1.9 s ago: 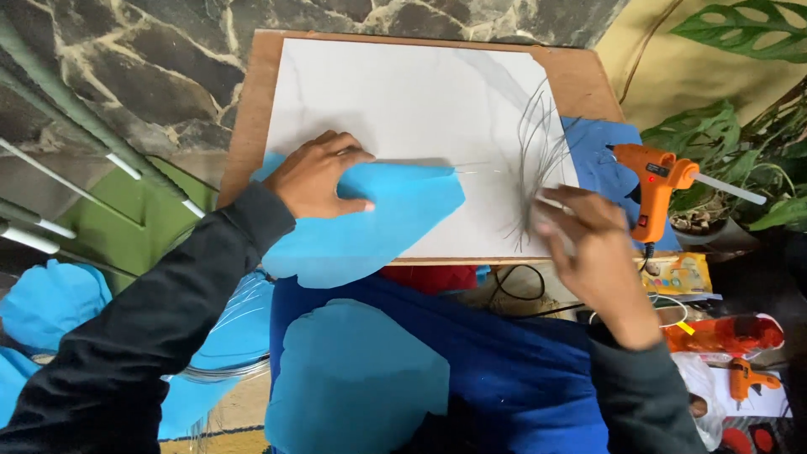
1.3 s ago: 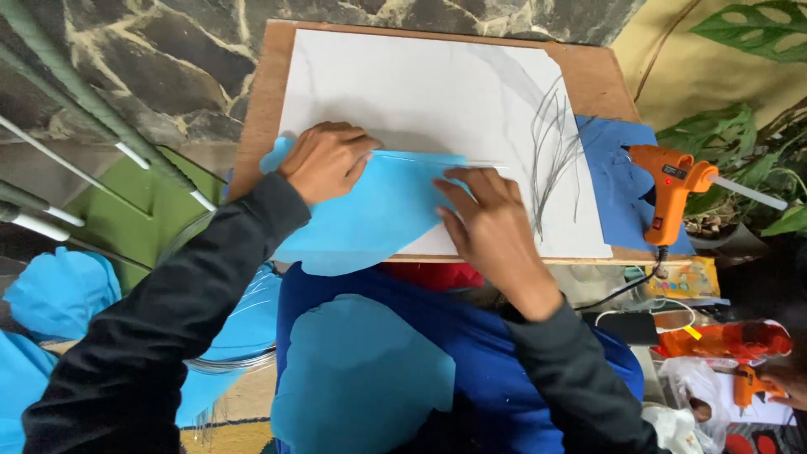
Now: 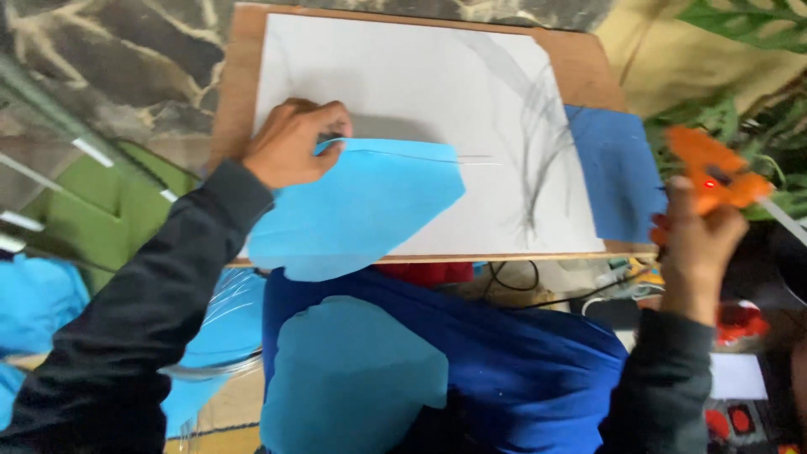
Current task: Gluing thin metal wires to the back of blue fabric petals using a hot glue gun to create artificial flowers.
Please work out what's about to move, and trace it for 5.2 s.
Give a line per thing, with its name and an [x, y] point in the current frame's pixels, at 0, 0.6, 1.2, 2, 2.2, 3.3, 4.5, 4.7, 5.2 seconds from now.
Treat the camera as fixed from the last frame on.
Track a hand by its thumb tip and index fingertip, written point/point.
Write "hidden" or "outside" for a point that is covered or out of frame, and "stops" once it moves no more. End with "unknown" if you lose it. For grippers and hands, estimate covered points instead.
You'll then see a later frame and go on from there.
orange hot glue gun: [711, 177] [449, 166] [393, 150] [384, 147] [384, 147] [387, 151] [409, 157] [414, 158] [425, 161]
thin metal wire: [410, 155] [346, 151] stops
left hand: [336, 145]/[342, 131] [334, 133]/[345, 120] [334, 134]/[349, 133] [329, 132]/[348, 125] [329, 130]/[346, 124] [329, 130]/[349, 121] [339, 132]/[346, 135] stops
right hand: [681, 183]/[682, 185] [450, 192]/[454, 188] [401, 174]/[420, 183] [395, 168]/[412, 170] [395, 169]/[414, 178] [400, 172]/[420, 180] [422, 177]/[441, 188] [427, 179]/[443, 179] [437, 183]/[454, 193]

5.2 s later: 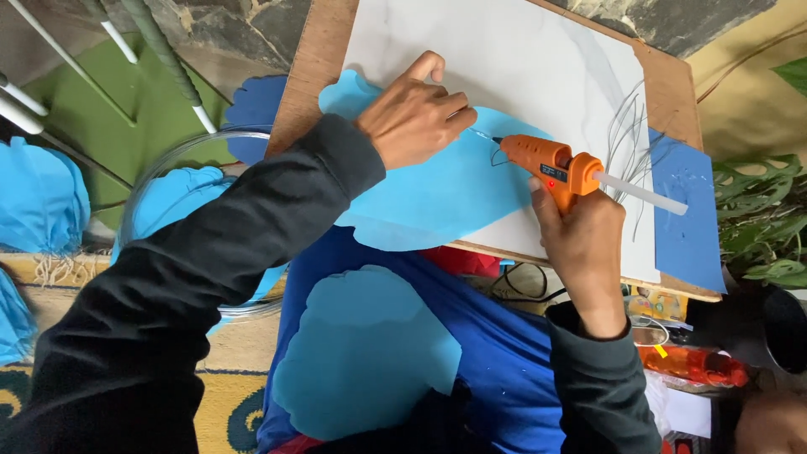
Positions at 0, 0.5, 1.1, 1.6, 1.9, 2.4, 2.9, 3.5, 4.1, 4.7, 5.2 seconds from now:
orange hot glue gun: [554, 166] [559, 167] [563, 169] [563, 166] [566, 165] [567, 165] [571, 165] [578, 168] [584, 171] [591, 174] [592, 173]
left hand: [447, 106]/[449, 117] [450, 113]/[454, 116] [455, 106]/[492, 100] [471, 104]/[511, 90] [470, 103]/[512, 89] [468, 97]/[515, 82] [467, 96]/[517, 85] [470, 102]/[515, 87] stops
right hand: [539, 189]/[554, 204] [545, 188]/[560, 211] [549, 189]/[564, 203] [548, 186]/[563, 199] [550, 185]/[566, 201] [550, 186]/[567, 197] [555, 186]/[569, 205] [563, 187]/[579, 205] [570, 192]/[587, 209] [577, 193]/[593, 211] [577, 192]/[594, 204]

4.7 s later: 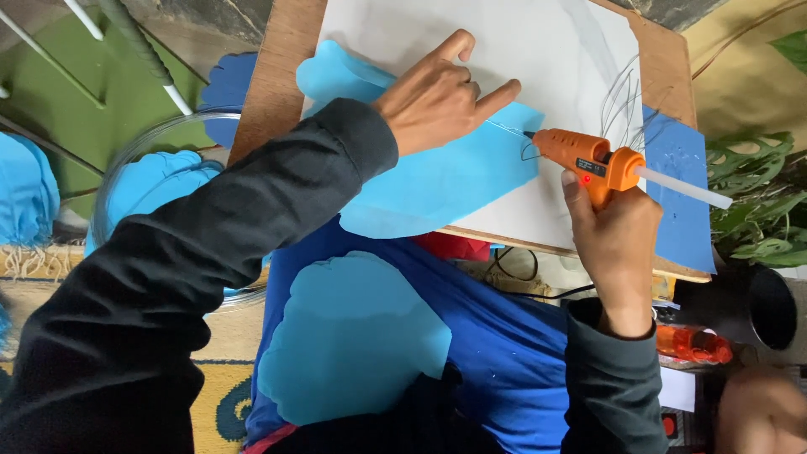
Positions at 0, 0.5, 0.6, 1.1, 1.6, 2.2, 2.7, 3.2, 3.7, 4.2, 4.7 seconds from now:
orange hot glue gun: [589, 160] [591, 160] [591, 161] [598, 163] [599, 161] [653, 177] outside [733, 206] stops
left hand: [462, 86]/[511, 71] [462, 85]/[512, 73] [462, 86]/[512, 72] [462, 87]/[512, 70] [460, 83]/[510, 66] [462, 88]/[532, 75] [469, 89]/[527, 82] [482, 92]/[523, 79] [477, 96]/[512, 75] [477, 95]/[469, 96] [481, 99]/[473, 110]
right hand: [575, 180]/[591, 199] [575, 179]/[593, 192] [576, 178]/[594, 188] [583, 180]/[600, 191] [584, 179]/[600, 194] [645, 189]/[607, 196] [787, 223]/[749, 229] [706, 212]/[697, 240] [632, 216]/[649, 201] [565, 159]/[563, 149] [565, 153]/[562, 146]

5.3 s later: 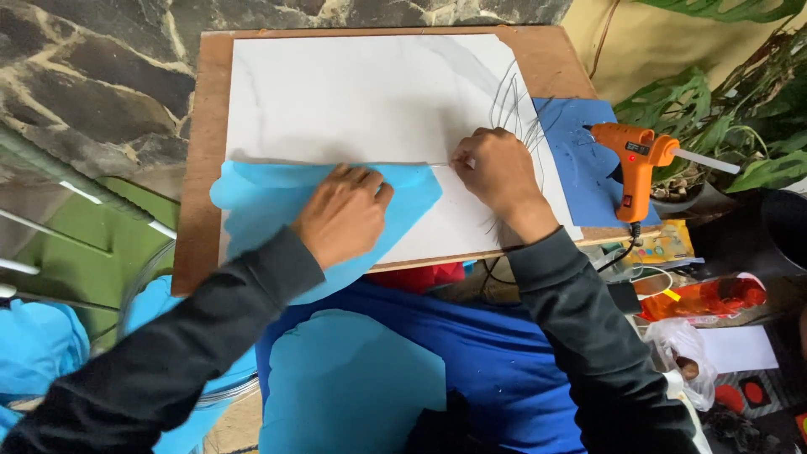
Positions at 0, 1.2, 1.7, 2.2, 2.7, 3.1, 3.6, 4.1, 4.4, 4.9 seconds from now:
light blue fabric petal: [318, 219] [322, 217] [320, 218] [319, 217] [322, 203] [308, 172] [297, 137] [331, 139] [341, 140] [343, 135]
thin metal wire: [391, 164] [391, 167] [392, 165] [390, 165] [394, 166] [387, 160] [372, 151] [314, 202] [321, 206] [319, 211]
left hand: [382, 197]/[379, 187] [394, 222]/[357, 182] [423, 222]/[388, 174] [436, 220]/[398, 167] [423, 236]/[408, 173] [382, 227]/[390, 177] [359, 197]/[337, 152] [219, 134]/[241, 111] [361, 226]/[362, 194] [354, 214]/[344, 188]
right hand: [465, 163]/[460, 156] [468, 167]/[462, 161] [466, 165]/[462, 159] [463, 165]/[461, 159] [452, 180]/[426, 165] [464, 193]/[439, 171] [404, 136]/[387, 131] [419, 153]/[400, 148] [376, 167]/[371, 163] [376, 170]/[374, 174]

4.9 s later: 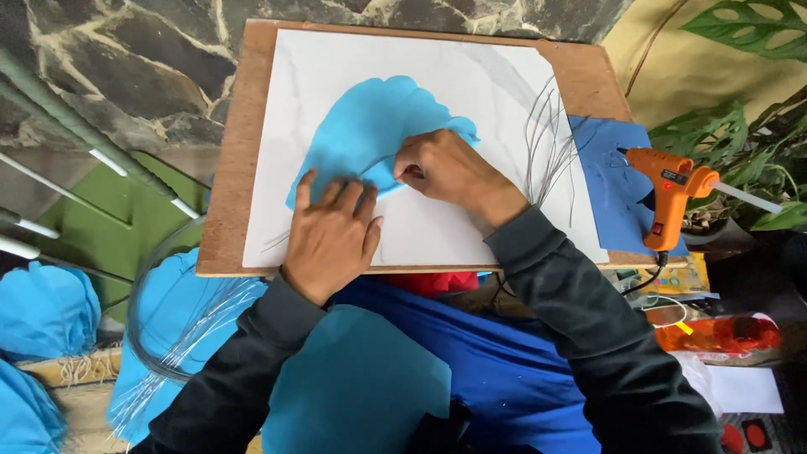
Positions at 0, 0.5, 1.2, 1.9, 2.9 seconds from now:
light blue fabric petal: [378, 139] [372, 144] [368, 152] [366, 146] [353, 137]
left hand: [380, 219]/[373, 192] [392, 215]/[383, 189] [306, 234]/[318, 219] [313, 234]/[325, 220] [276, 233]/[292, 224]
right hand: [407, 177]/[405, 181] [401, 178]/[400, 178] [395, 175]/[383, 170] [377, 199]/[346, 203] [327, 191]/[355, 179]

